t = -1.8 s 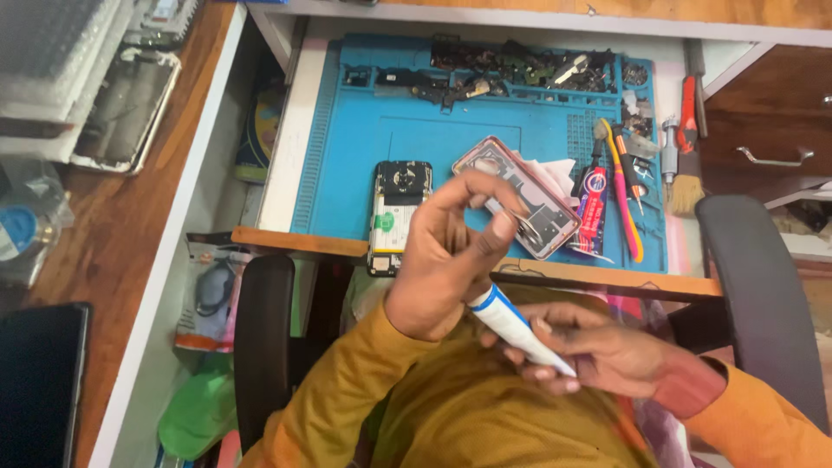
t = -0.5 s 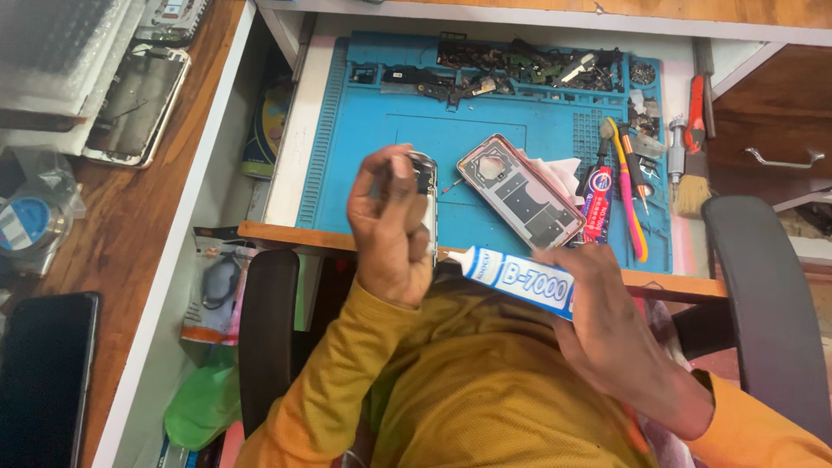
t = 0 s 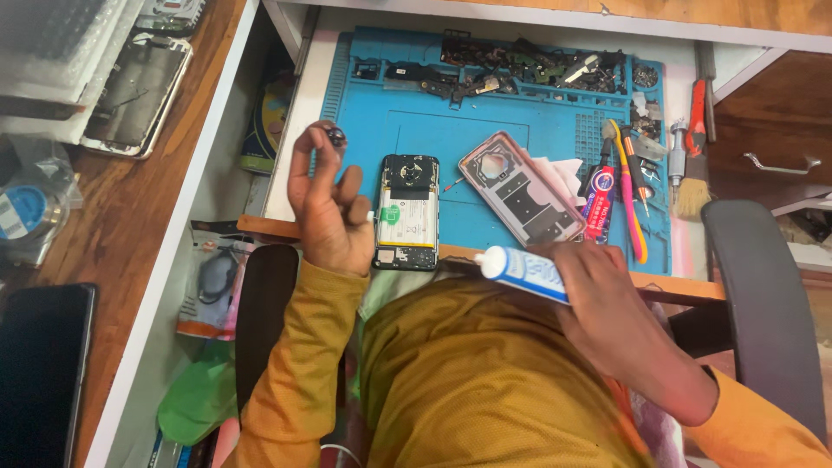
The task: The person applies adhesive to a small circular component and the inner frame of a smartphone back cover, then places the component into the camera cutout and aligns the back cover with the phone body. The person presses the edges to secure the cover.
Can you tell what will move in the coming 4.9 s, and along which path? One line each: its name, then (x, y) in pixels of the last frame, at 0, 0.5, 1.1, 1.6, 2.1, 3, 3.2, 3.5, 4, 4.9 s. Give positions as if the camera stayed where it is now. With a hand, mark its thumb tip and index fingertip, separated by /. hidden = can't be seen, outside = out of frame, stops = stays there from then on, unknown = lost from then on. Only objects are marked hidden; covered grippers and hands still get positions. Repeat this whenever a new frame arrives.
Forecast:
blue and white B-7000 glue tube: (536, 274) (562, 239) (550, 111) (579, 102) (562, 84) (560, 113) (528, 93) (522, 97) (509, 115) (505, 110)
small round camera lens cover: (334, 138) (409, 163) (552, 179) (504, 141) (481, 97) (451, 96) (447, 103) stops
small white glue cap: (370, 216) hidden hidden hidden (509, 96) hidden hidden hidden hidden hidden
left hand: (322, 140)/(321, 130) (393, 154)/(394, 145) (533, 155)/(536, 152) (474, 98)/(485, 101) (469, 105)/(473, 97) (450, 93)/(452, 91) (448, 103)/(447, 95) (444, 102)/(451, 95) (446, 106)/(451, 99) (448, 108)/(451, 100)
right hand: (561, 301)/(539, 253) (549, 261)/(553, 242) (523, 164)/(504, 161) (521, 170)/(525, 152) (556, 91)/(558, 103) (611, 67)/(547, 100) (561, 54)/(517, 86) (550, 61)/(524, 93) (528, 87)/(510, 111) (522, 79)/(508, 111)

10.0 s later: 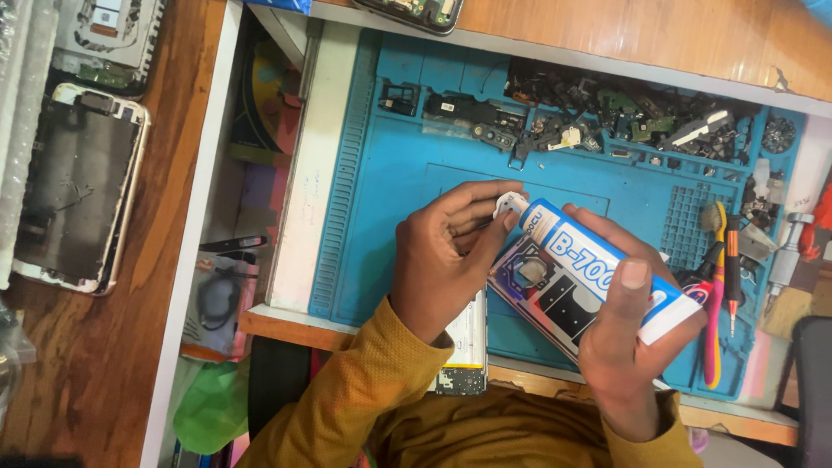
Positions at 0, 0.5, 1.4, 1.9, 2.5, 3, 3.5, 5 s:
small round camera lens cover: (511, 207) (503, 205) (504, 206) (503, 203) (500, 198) (496, 196) (498, 198) (494, 193)
left hand: (514, 217)/(515, 185) (510, 212)/(505, 188) (511, 212)/(512, 185) (510, 213)/(513, 182) (508, 209)/(508, 174) (503, 206)/(500, 167) (506, 209)/(505, 171) (501, 204)/(498, 165)
right hand: (634, 259)/(592, 232) (650, 266)/(601, 237) (644, 264)/(595, 232) (641, 262)/(599, 233) stops

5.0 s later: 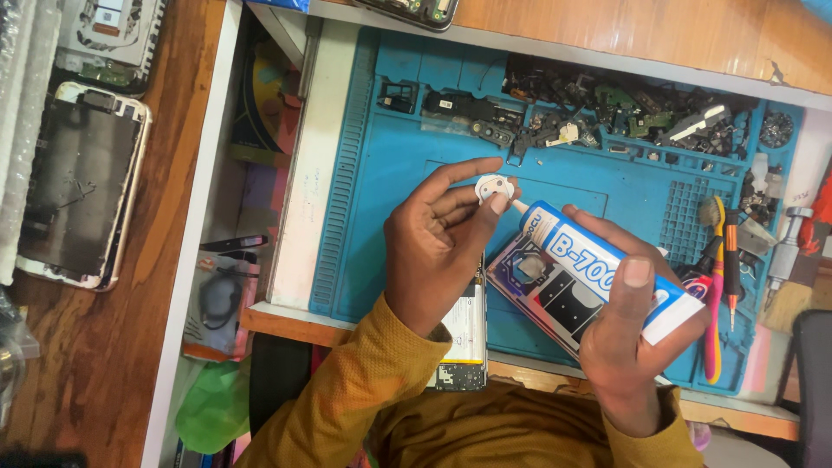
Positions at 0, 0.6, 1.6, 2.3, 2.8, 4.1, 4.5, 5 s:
blue and white B-7000 glue tube: (597, 265) (595, 264) (624, 265) (608, 257) (608, 257) (609, 268) stops
left hand: (502, 201)/(498, 162) (500, 196)/(494, 159) (495, 196)/(491, 179) (501, 197)/(493, 183) (501, 196)/(497, 183) (499, 192)/(492, 179) stops
right hand: (636, 258)/(591, 241) (628, 255)/(591, 242) (678, 265)/(614, 231) (654, 258)/(607, 222) (651, 259)/(603, 227) (643, 263)/(598, 241) stops

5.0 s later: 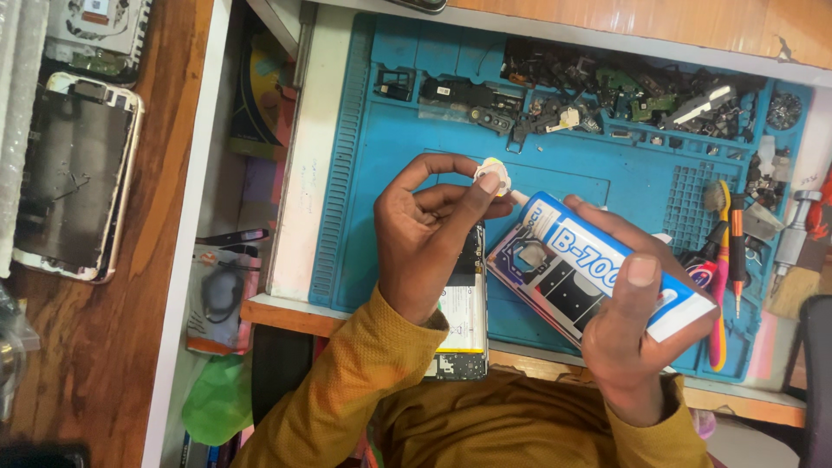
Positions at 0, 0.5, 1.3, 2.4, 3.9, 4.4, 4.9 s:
blue and white B-7000 glue tube: (605, 261) (604, 262) (593, 266) (594, 264) (579, 268) (581, 267) (587, 262)
right hand: (638, 255)/(591, 230) (640, 255)/(595, 229) (625, 258)/(586, 231) (622, 256)/(590, 222) (607, 264)/(572, 230) (609, 265)/(572, 229) (615, 261)/(581, 219)

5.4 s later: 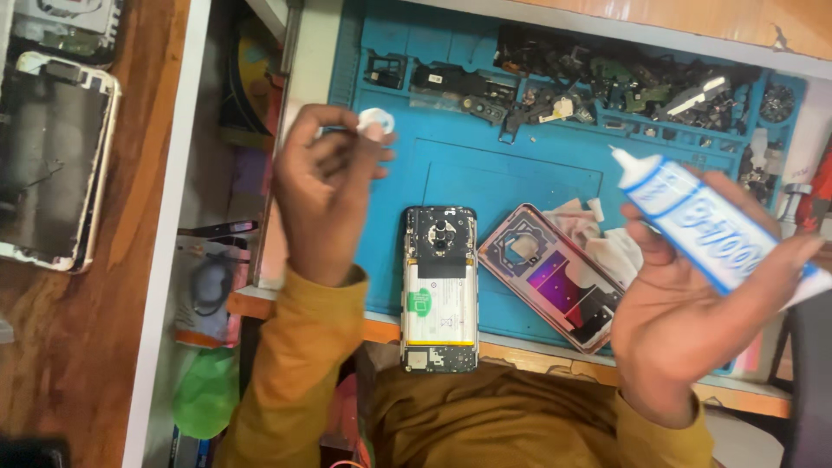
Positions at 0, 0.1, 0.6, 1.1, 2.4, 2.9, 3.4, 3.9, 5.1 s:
blue and white B-7000 glue tube: (712, 231) (724, 217) (733, 225) (732, 230) (765, 274) (708, 246) (635, 197) (613, 209) (624, 229)
small round camera lens cover: (376, 125) (364, 133) (380, 153) stops
pink-edged phone back cover: (551, 277) (551, 277) (551, 277) (566, 280) (593, 310) (562, 181) (518, 157) (519, 159) (533, 169)
left hand: (380, 132)/(362, 129) (372, 139)/(354, 140) (400, 166)/(381, 125) (518, 270)/(536, 253) (565, 321)/(573, 291) (508, 192)/(491, 145) (462, 185)/(450, 160) (453, 190)/(443, 154) (467, 194)/(462, 149)
right hand: (802, 245)/(710, 196) (809, 210)/(730, 185) (788, 213)/(737, 207) (791, 220)/(739, 198) outside/(794, 241) (824, 269)/(700, 221) (717, 210)/(622, 190) (692, 203)/(603, 190) (706, 232)/(614, 217)

